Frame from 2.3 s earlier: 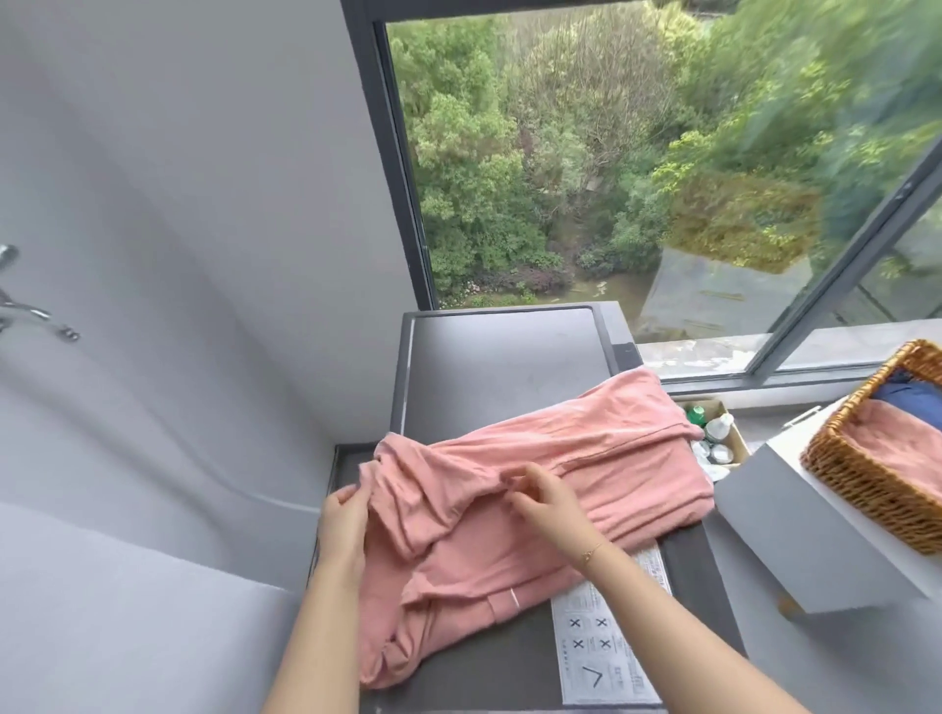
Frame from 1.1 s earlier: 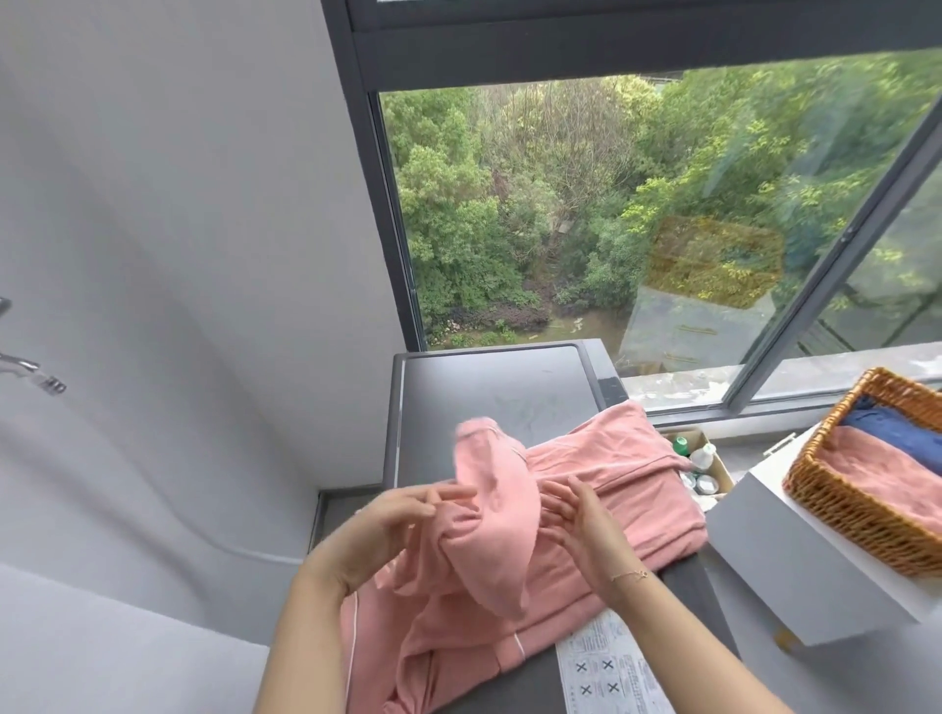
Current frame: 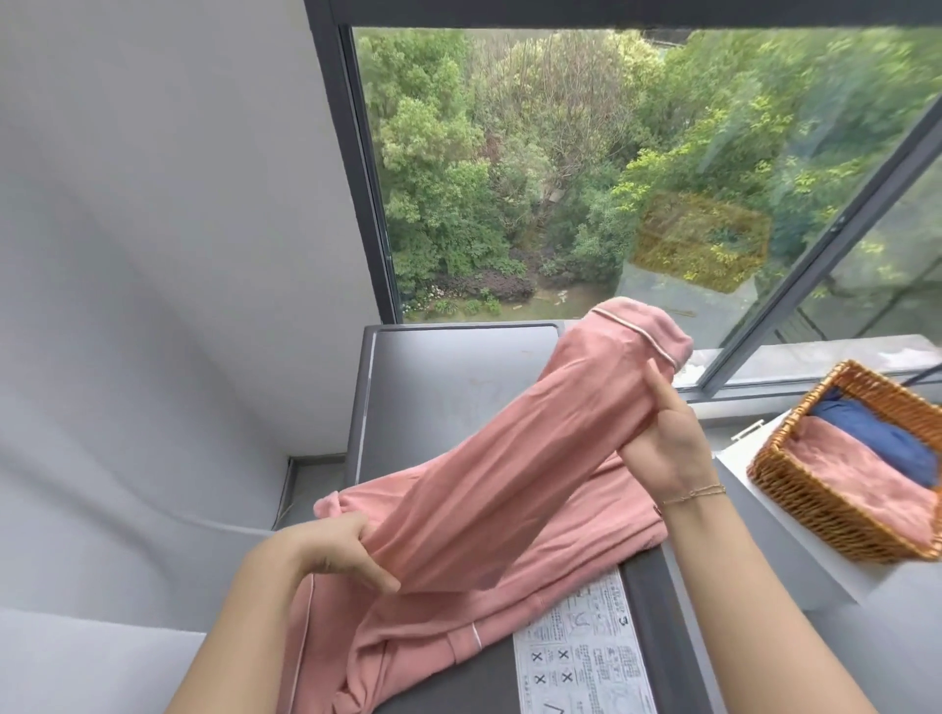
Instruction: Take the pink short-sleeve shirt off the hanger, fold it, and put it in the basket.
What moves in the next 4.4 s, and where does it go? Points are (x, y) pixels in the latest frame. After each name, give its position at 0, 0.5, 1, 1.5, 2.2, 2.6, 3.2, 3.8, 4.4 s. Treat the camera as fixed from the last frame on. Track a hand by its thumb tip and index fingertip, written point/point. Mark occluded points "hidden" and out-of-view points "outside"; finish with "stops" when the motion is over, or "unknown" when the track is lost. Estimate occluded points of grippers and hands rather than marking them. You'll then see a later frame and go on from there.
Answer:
pink pajama shirt with white piping: (486, 537) (487, 534) (482, 531) (474, 537) (481, 535) (496, 530) (541, 507) (586, 465) (510, 486)
left hand: (401, 587)/(367, 554) (398, 495)/(371, 522) (462, 507)/(460, 472) (468, 524)/(433, 479) (629, 478)/(606, 445) (627, 474)/(608, 436) (643, 460)/(624, 431) (621, 400)/(628, 385) (407, 503)/(404, 485)
right hand: (645, 362)/(615, 354) (628, 433)/(642, 414) (551, 446)/(548, 417) (601, 437)/(614, 407) (624, 428)/(609, 452) (627, 432)/(609, 459) (695, 406)/(691, 416) (723, 338)/(728, 340) (448, 487)/(448, 485)

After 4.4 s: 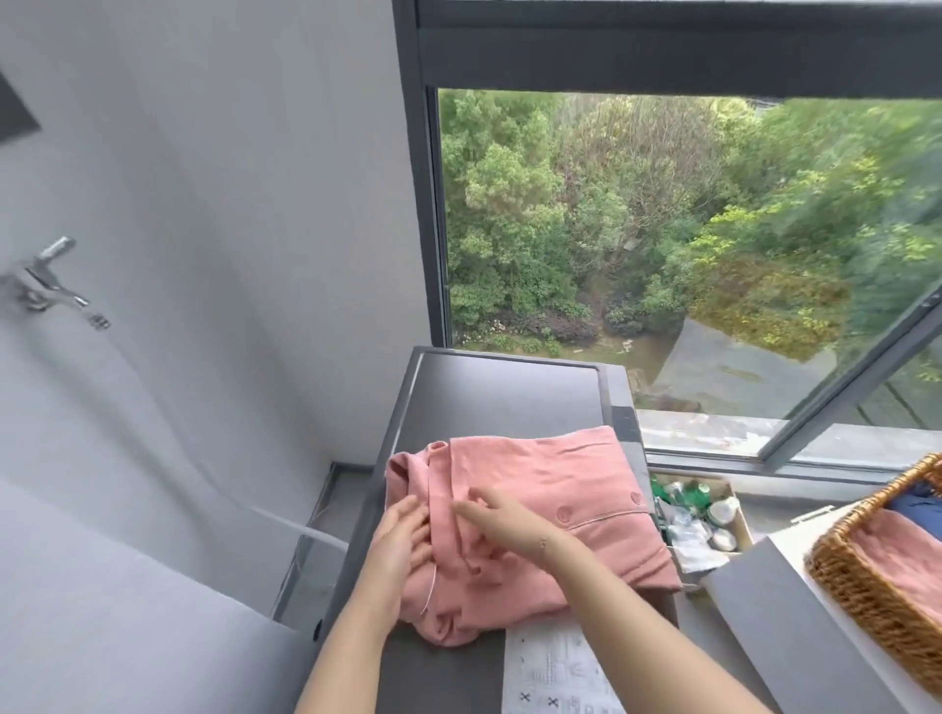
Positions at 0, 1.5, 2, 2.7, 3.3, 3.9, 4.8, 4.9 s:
pink pajama shirt with white piping: (523, 515) (526, 524) (573, 563) (591, 563) (580, 553) (573, 550) (579, 596) (587, 607)
left hand: (421, 512)/(422, 495) (390, 638)/(410, 605) (510, 565)/(477, 472) (556, 532)/(542, 552) (516, 508)/(505, 537) (494, 496)/(500, 525) (551, 518)/(538, 530) (556, 521)/(543, 533)
right hand: (462, 505)/(463, 504) (540, 606)/(520, 571) (645, 580)/(619, 587) (685, 547)/(667, 558) (676, 545)/(662, 561) (646, 530)/(648, 532) (632, 583)/(633, 596) (644, 594)/(640, 603)

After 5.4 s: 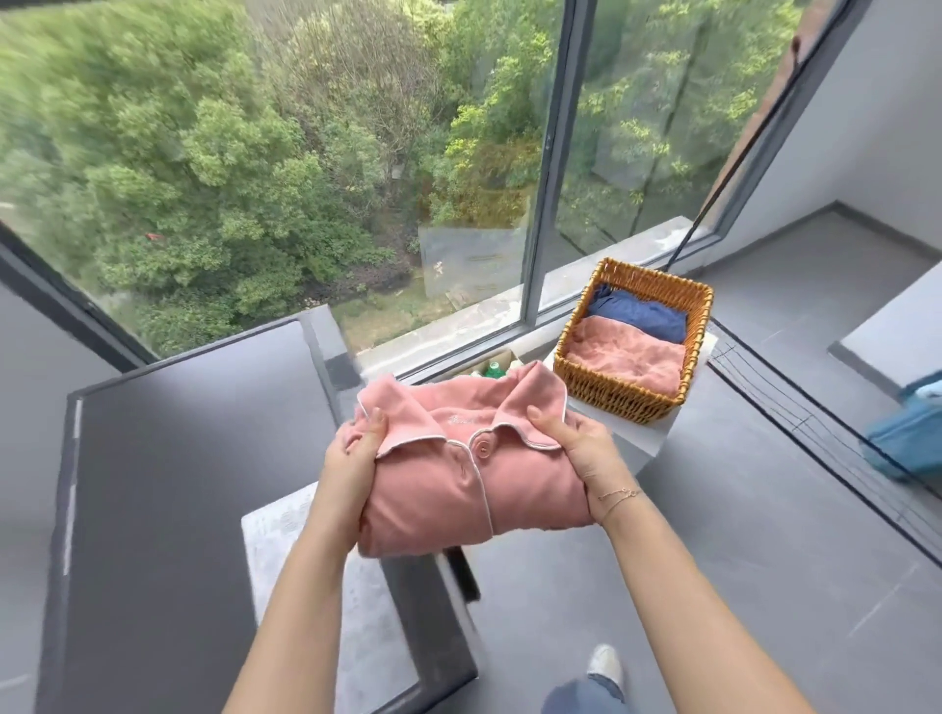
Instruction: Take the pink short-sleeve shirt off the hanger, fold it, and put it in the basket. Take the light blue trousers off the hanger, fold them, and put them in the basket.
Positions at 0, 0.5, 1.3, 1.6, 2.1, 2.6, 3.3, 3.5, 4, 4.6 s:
pink pajama shirt with white piping: (468, 468) (684, 376) (665, 284) (641, 312) (656, 283) (642, 314) (659, 296) stops
left hand: (375, 407)/(383, 425) (614, 318)/(599, 345) (631, 247)/(627, 261) (615, 276)/(613, 286) (655, 273)/(647, 263) (645, 293)/(629, 284) (683, 269)/(691, 271) (729, 263)/(742, 261) (932, 223)/outside outside
right hand: (516, 419)/(518, 429) (748, 331)/(735, 362) (705, 267)/(699, 285) (675, 301)/(678, 315) (667, 287)/(680, 276) (654, 310)/(659, 315) (737, 284)/(722, 285) (791, 273)/(778, 270) outside outside

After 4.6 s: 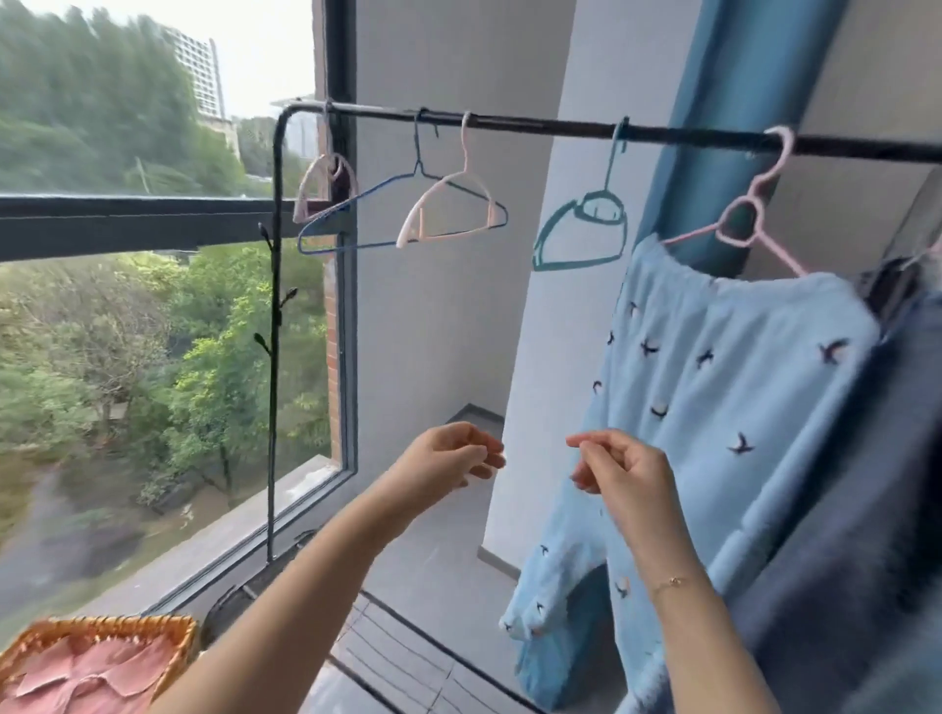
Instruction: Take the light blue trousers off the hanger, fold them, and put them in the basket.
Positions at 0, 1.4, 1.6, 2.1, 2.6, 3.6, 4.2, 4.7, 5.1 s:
light blue patterned trousers: (706, 427) (836, 404) (823, 408) (790, 449) (717, 487) (255, 689) hidden hidden hidden
pink plastic hanger: (740, 228) (812, 232) (808, 251) (818, 255) (763, 257) hidden hidden hidden hidden
left hand: (466, 459)/(488, 459) (796, 267)/(801, 279) (804, 252)/(805, 261) (778, 233)/(802, 256) (650, 453)/(661, 443) outside unknown
right hand: (575, 455)/(554, 452) (849, 332)/(864, 364) (858, 367)/(863, 396) (796, 385)/(818, 414) (759, 369)/(732, 391) (308, 421)/(293, 438) outside outside unknown

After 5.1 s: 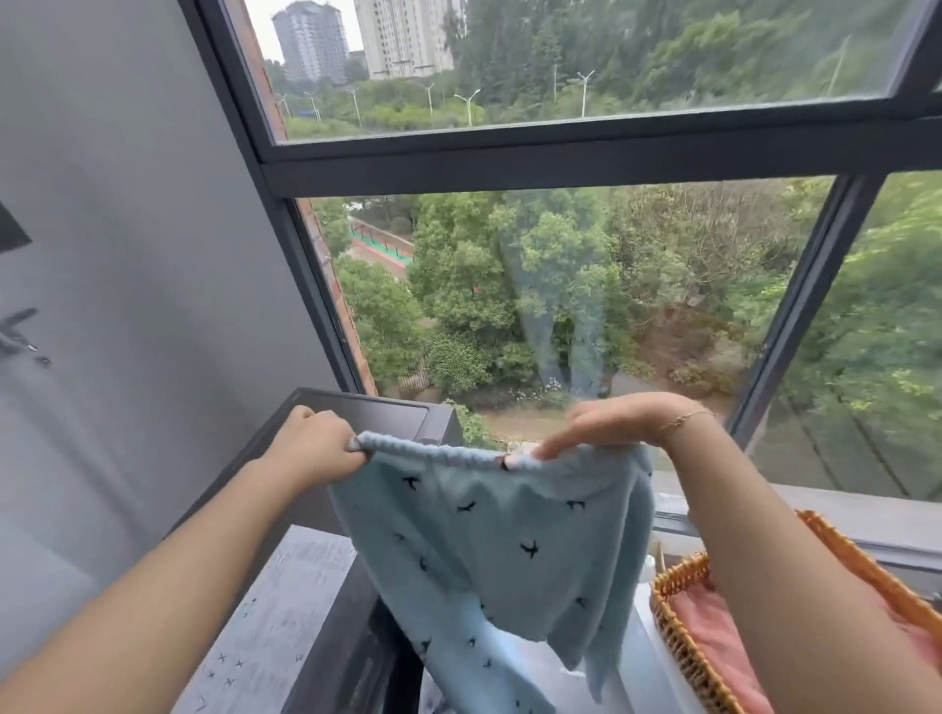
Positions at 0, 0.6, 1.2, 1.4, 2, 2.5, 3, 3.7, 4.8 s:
light blue patterned trousers: (493, 552) (474, 499) (489, 445) (369, 429) (227, 539) (265, 546) (273, 544) (254, 557) (259, 523)
left hand: (369, 439)/(336, 462) (359, 406)/(351, 416) (430, 315)/(438, 304) (315, 278)/(313, 264) (102, 506)/(121, 498) (200, 559)/(184, 555) (147, 554)/(149, 549) (135, 548)/(125, 559) (223, 457)/(216, 439)
right hand: (544, 459)/(582, 471) (608, 442)/(627, 459) (558, 391)/(560, 372) (362, 364)/(336, 344) (107, 606)/(113, 593) (233, 632)/(222, 612) (230, 586)/(221, 586) (202, 609)/(245, 577) (300, 481)/(297, 476)

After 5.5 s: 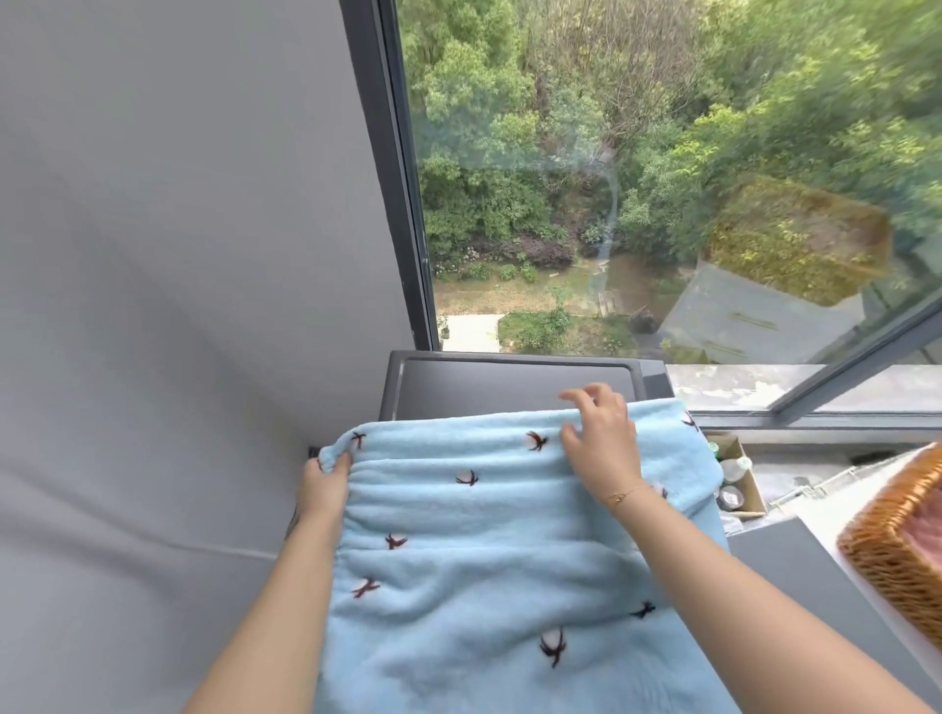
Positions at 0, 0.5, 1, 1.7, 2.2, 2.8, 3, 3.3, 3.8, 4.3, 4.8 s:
light blue patterned trousers: (508, 559) (506, 558) (527, 695) outside outside outside outside outside outside outside outside
left hand: (354, 443)/(346, 461) (347, 443)/(318, 427) (291, 671)/(300, 635) (386, 632)/(391, 658) outside/(379, 677) (312, 703)/(343, 662) (250, 682)/(302, 621) outside outside/(300, 705) outside/(381, 646) outside
right hand: (568, 428)/(561, 406) (578, 426)/(575, 418) (638, 685)/(640, 672) (620, 572)/(591, 581) (677, 562)/(662, 556) outside outside outside outside outside outside

